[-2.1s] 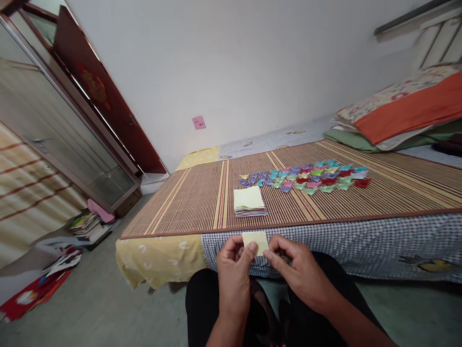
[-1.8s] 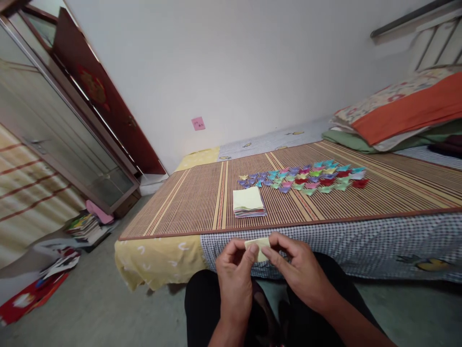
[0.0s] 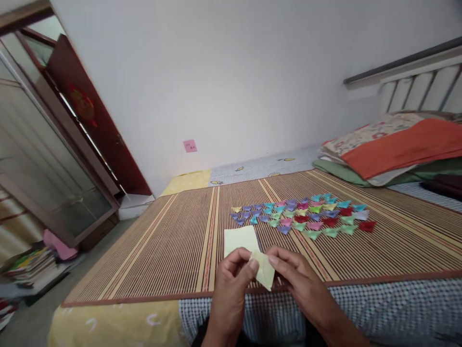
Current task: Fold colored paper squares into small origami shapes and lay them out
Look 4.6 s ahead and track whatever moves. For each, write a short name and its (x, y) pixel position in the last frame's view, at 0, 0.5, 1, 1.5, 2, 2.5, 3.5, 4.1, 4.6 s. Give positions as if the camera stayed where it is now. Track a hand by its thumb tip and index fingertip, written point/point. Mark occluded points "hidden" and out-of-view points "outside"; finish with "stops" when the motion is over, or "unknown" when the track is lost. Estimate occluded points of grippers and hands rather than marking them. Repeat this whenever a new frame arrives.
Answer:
pale yellow origami paper: (263, 270) (254, 229) (244, 227) (241, 228) (248, 233) (238, 226) stops
left hand: (259, 259)/(257, 266) (252, 218)/(250, 225) (240, 221)/(241, 219) (238, 220)/(230, 218) (244, 229)/(250, 232) (237, 229)/(238, 221) (236, 220)/(234, 229) (235, 220)/(235, 229) (235, 219)/(229, 221)
right hand: (265, 255)/(267, 275) (254, 220)/(259, 232) (245, 219)/(249, 230) (242, 221)/(243, 226) (245, 218)/(246, 226) (242, 224)/(239, 225) (242, 221)/(246, 228) stops

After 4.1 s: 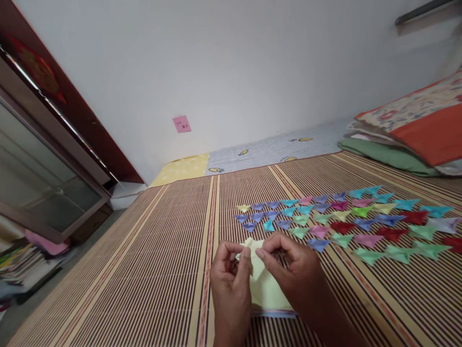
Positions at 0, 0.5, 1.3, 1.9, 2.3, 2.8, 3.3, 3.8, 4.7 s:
pale yellow origami paper: (253, 258) (253, 258) (255, 256) (264, 255) (253, 255) (256, 260) (252, 247) stops
left hand: (248, 247)/(246, 259) (248, 246)/(236, 243) (255, 249)/(244, 243) (267, 253)/(267, 274) (251, 250)/(250, 265) (263, 256)/(258, 276) (259, 255)/(251, 251) (254, 250)/(258, 251) (250, 256)/(248, 256)
right hand: (260, 248)/(267, 262) (260, 247)/(266, 259) (260, 246)/(260, 254) (265, 243)/(269, 259) (257, 250)/(263, 266) (260, 249)/(263, 260) (264, 246)/(268, 254) (261, 250)/(257, 244) (258, 253)/(252, 257)

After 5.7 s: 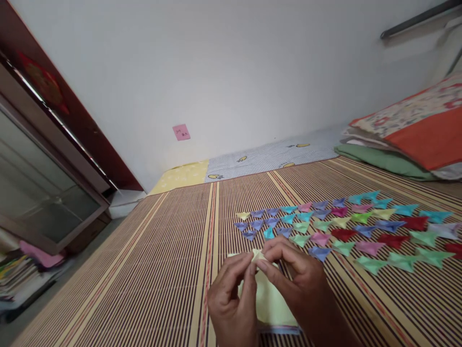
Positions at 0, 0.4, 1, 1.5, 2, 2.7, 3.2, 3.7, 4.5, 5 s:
pale yellow origami paper: (257, 256) (256, 255) (261, 256) (270, 260) (265, 263) (251, 256) (254, 255) (259, 264) (262, 263) outside
left hand: (253, 264)/(256, 256) (253, 261)/(250, 259) (260, 259)/(260, 260) (274, 262)/(276, 268) (267, 257)/(270, 273) (248, 252)/(252, 265) (251, 252)/(257, 267) (270, 262)/(270, 278) (256, 257)/(261, 281) outside
right hand: (260, 257)/(266, 270) (260, 256)/(265, 269) (265, 252)/(270, 262) (275, 247)/(280, 249) (268, 251)/(267, 255) (261, 256)/(262, 270) (263, 256)/(269, 276) (266, 253)/(266, 267) (261, 265)/(267, 277) outside

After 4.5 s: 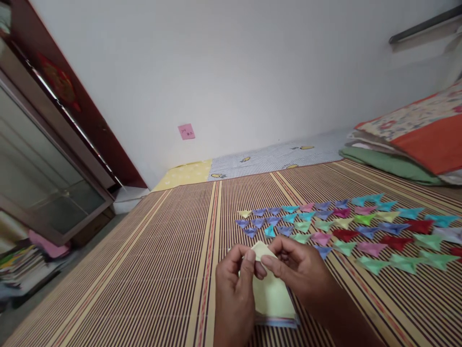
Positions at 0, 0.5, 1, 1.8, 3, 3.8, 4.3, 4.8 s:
pale yellow origami paper: (261, 254) outside hidden hidden hidden hidden hidden hidden
left hand: (255, 247)/(259, 271) outside unknown
right hand: (260, 255)/(265, 267) outside unknown

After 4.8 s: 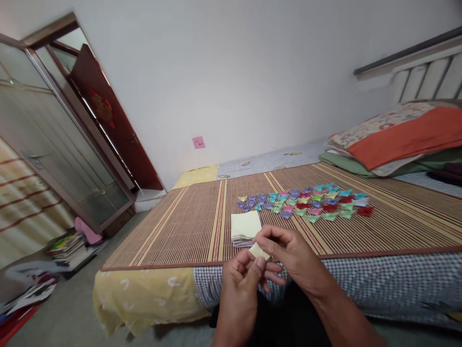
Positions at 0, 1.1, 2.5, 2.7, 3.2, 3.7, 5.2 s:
pale yellow origami paper: (260, 252) (260, 262) (258, 249) (255, 249) (253, 250) (257, 252) (251, 250)
left hand: (268, 251)/(276, 262) (256, 246)/(259, 260) (254, 259)/(257, 252) (253, 260)/(253, 250) (253, 261)/(253, 252) (257, 255)/(260, 258) (252, 248)/(248, 251)
right hand: (255, 239)/(262, 250) (259, 251)/(267, 266) (262, 243)/(265, 265) (262, 247)/(262, 255) (263, 252)/(259, 253) (263, 252)/(267, 263) (251, 247)/(254, 256)

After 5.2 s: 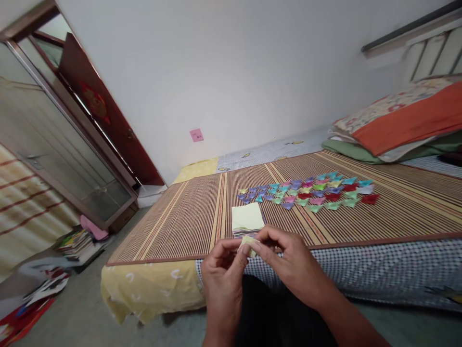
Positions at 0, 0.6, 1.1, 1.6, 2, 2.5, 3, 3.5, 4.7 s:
left hand: (251, 242)/(247, 245) (253, 243)/(254, 249) (249, 242)/(253, 253) (267, 250)/(260, 249) (258, 244)/(257, 240) (253, 246)/(256, 240) (244, 242)/(249, 232) (250, 243)/(250, 243) (247, 243)/(244, 238)
right hand: (250, 240)/(253, 250) (253, 241)/(257, 254) (256, 241)/(264, 259) (260, 239)/(263, 244) (257, 242)/(261, 249) (266, 245)/(259, 239) (262, 248)/(254, 254) (259, 252)/(251, 257) (250, 240)/(252, 250)

